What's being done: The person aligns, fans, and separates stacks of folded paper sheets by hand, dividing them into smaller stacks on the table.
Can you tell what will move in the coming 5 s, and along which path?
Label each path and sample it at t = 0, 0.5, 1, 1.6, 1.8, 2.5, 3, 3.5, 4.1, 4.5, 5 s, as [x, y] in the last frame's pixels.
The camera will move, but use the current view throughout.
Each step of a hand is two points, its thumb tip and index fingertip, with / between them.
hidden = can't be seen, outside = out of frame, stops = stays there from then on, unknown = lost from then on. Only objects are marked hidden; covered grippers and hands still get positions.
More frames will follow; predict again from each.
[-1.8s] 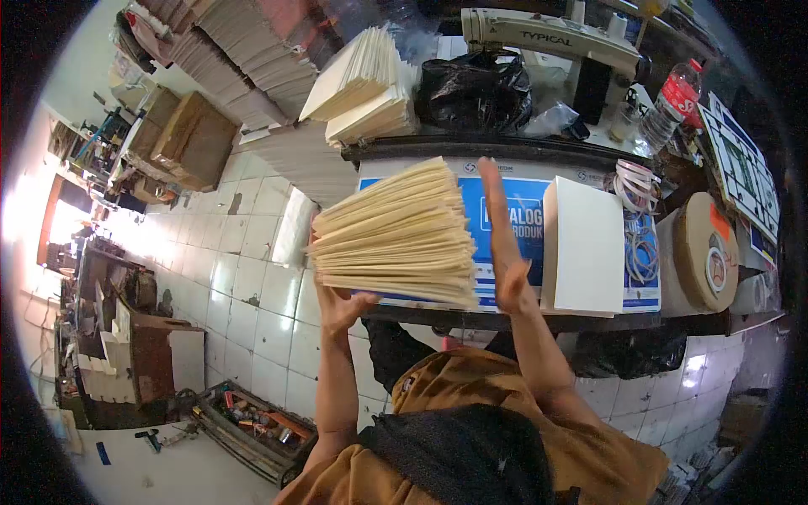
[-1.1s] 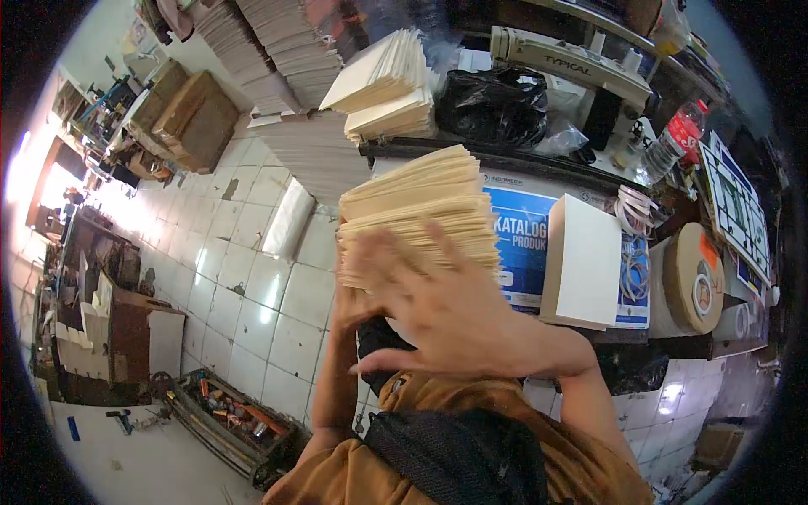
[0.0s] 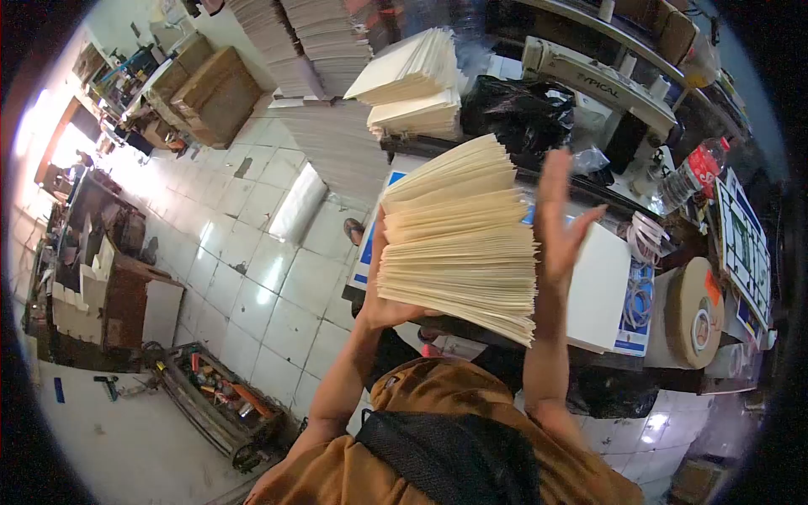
stack of folded cream paper sheets: [461, 240] [461, 239] [459, 251] [422, 253] [437, 254] [430, 242] [429, 248] [437, 252] [451, 253] [445, 248] [414, 242]
left hand: [441, 307]/[383, 214] [437, 299]/[404, 235] [424, 270]/[408, 245] [376, 278]/[358, 248] [369, 272]/[349, 244] [362, 267]/[353, 242] [360, 279]/[337, 243] [407, 281]/[377, 218] [390, 293]/[352, 239] [399, 291]/[350, 235] [380, 289]/[347, 252]
right hand: [584, 219]/[542, 153] [538, 187]/[502, 172] [526, 219]/[498, 191] [552, 269]/[549, 228] [524, 295]/[523, 254] [495, 251]/[502, 217] [524, 223]/[509, 189] [520, 347]/[532, 251] [526, 260]/[541, 239] [494, 267]/[504, 233] [538, 265]/[516, 231]

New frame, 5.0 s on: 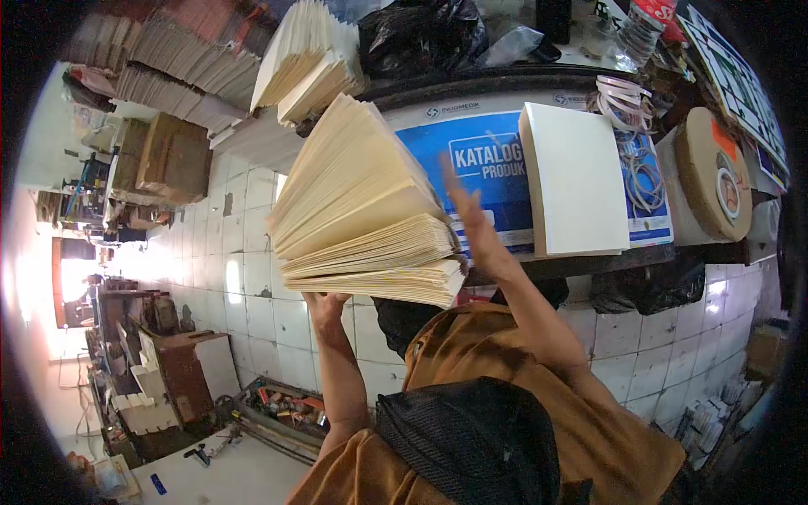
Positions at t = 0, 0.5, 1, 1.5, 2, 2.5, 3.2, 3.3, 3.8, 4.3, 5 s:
stack of folded cream paper sheets: [364, 212] [363, 212] [370, 217] [356, 210] [373, 228] [395, 215] [379, 219] [377, 220] [365, 222] [410, 220] [410, 172]
loose pile of folded cream paper sheets: hidden hidden hidden hidden hidden hidden hidden hidden hidden [423, 182] [401, 185]
left hand: [344, 275]/[310, 250] [342, 281]/[289, 235] [366, 278]/[323, 236] [360, 291]/[303, 227] [374, 296]/[295, 216] [378, 250]/[344, 225] [363, 270]/[311, 225] [365, 275]/[307, 223] [372, 276]/[321, 220] [374, 277]/[319, 219] [359, 153]/[383, 155]
right hand: [467, 194]/[444, 159] [416, 128]/[388, 106] [421, 150]/[389, 119] [337, 367]/[334, 260] [425, 393]/[416, 261] [480, 169]/[439, 140] [441, 155]/[409, 140] [454, 159]/[416, 139] [479, 250]/[417, 147] [501, 256]/[476, 216] [452, 171]/[469, 155]

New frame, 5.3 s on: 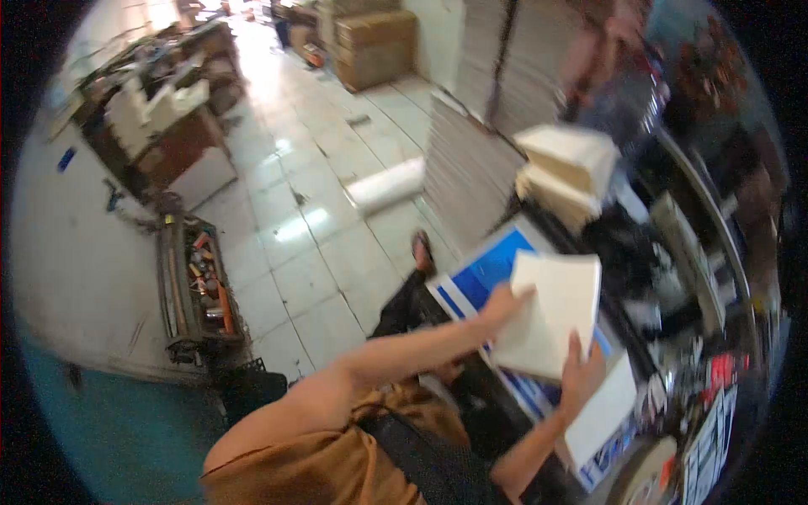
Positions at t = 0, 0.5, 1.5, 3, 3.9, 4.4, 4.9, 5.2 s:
stack of folded cream paper sheets: [549, 313] [502, 265] [477, 276] [482, 273] [496, 279] [504, 277] [497, 285] [499, 284]
left hand: [535, 289]/[527, 302] [474, 245]/[474, 236] [446, 267]/[436, 223] [441, 280]/[428, 215] [444, 233]/[443, 210] [425, 218]/[445, 188] [468, 279]/[453, 208] [465, 275]/[450, 206]
right hand: [575, 336]/[585, 336] [522, 322]/[553, 291] [472, 312]/[538, 260] [532, 297]/[525, 298] [536, 308]/[544, 294] [514, 354]/[552, 265] [526, 320]/[534, 312] [531, 319]/[538, 311]

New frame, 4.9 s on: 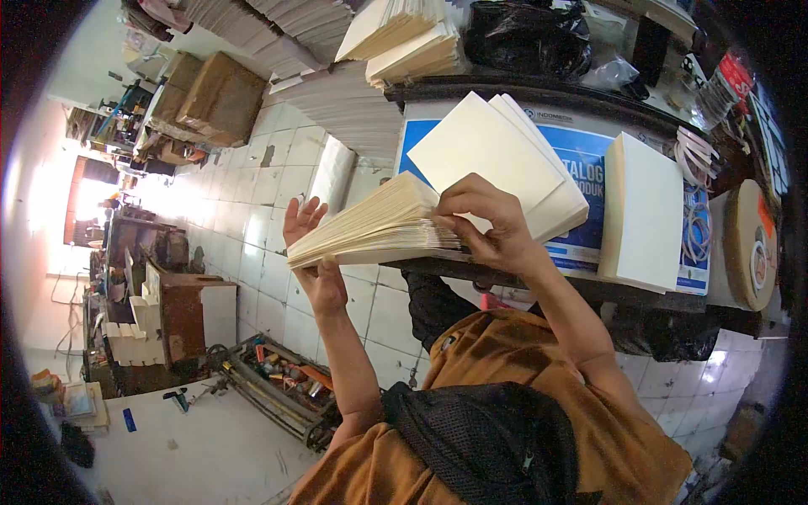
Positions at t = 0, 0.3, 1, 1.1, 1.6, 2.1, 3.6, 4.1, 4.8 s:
stack of folded cream paper sheets: [376, 227] [376, 225] [378, 225] [375, 223] [378, 217] [380, 217] [383, 231] [359, 232] [377, 216]
left hand: [333, 261]/[293, 201] [328, 259]/[290, 202] [329, 263]/[298, 205] [327, 262]/[298, 206] [327, 247]/[301, 202] [353, 251]/[324, 204] [350, 270]/[333, 243] [294, 258]/[317, 221] [384, 246]/[379, 216]
right hand: [443, 225]/[438, 213] [446, 220]/[437, 212] [438, 217]/[437, 207] [441, 215]/[441, 206] [465, 219]/[463, 210] [429, 219]/[428, 152] [442, 245]/[431, 166] [423, 291]/[414, 199] [421, 261]/[407, 191]

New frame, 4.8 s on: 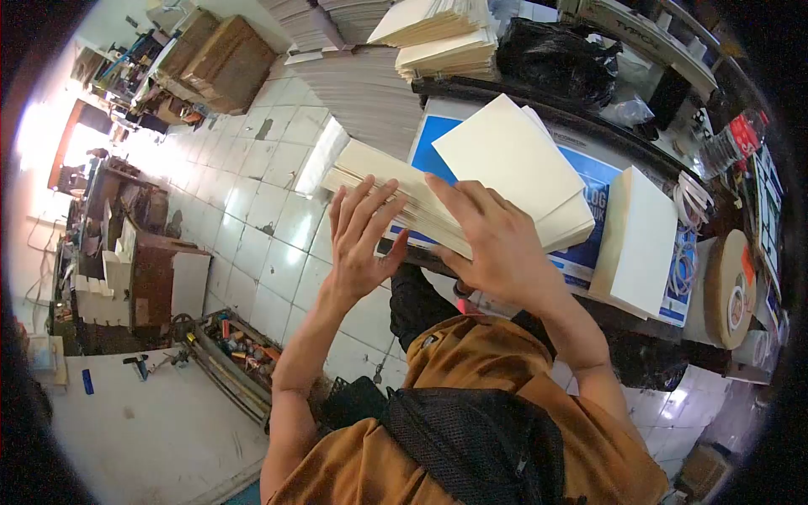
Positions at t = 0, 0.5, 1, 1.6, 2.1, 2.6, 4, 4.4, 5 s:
stack of folded cream paper sheets: [401, 198] [414, 193] [419, 195] [417, 195] [418, 195] [413, 193] [415, 194] [417, 199] [419, 207]
left hand: [397, 232]/[403, 199] [407, 227]/[416, 186] [399, 234]/[409, 197] [400, 235]/[410, 194] [401, 235]/[407, 197] [400, 236]/[397, 208] [404, 241]/[399, 207] [410, 232]/[413, 159] [411, 237]/[448, 177]
right hand: [442, 251]/[441, 178] [451, 205]/[444, 170] [459, 191]/[453, 158] [457, 226]/[434, 188] [462, 253]/[445, 183] [472, 230]/[446, 198] [468, 210]/[464, 204] [442, 252]/[444, 179] [444, 249]/[461, 193]

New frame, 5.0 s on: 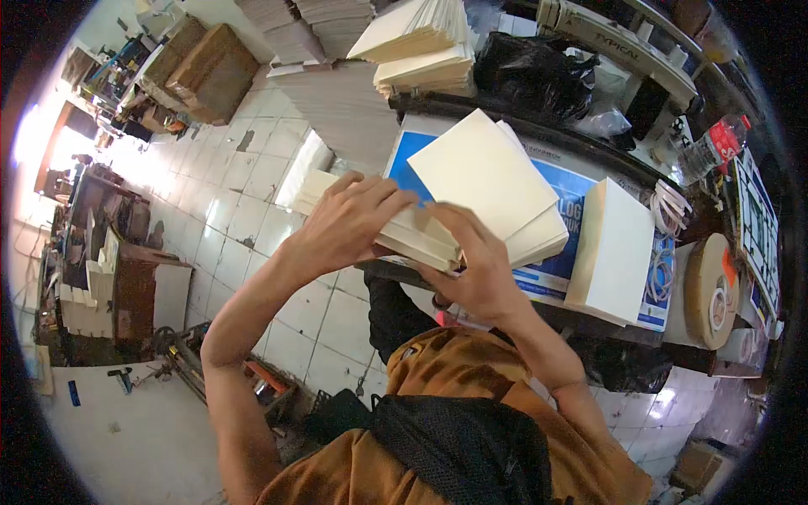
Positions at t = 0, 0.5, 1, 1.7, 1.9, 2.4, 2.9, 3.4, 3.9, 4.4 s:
stack of folded cream paper sheets: [391, 225] [399, 221] [392, 239] [402, 242] [406, 232] [385, 237] [387, 232] [379, 238] stops
single cream paper sheet: hidden [423, 220] [524, 107] hidden hidden hidden hidden hidden hidden hidden
left hand: [385, 253]/[420, 195] [378, 251]/[402, 169] [393, 279]/[408, 208] [400, 265]/[410, 226] [410, 264]/[422, 212] [384, 260]/[392, 198] [388, 267]/[398, 196] [353, 260]/[340, 214] [349, 253]/[308, 181] [336, 257]/[304, 199]
right hand: [416, 266]/[431, 212] [459, 256]/[463, 250] [607, 208]/[614, 198] [432, 320]/[441, 203] [430, 286]/[445, 225] [418, 278]/[409, 244] [422, 274]/[402, 253] [425, 276]/[406, 252] [400, 276]/[478, 201] [434, 273]/[475, 213]

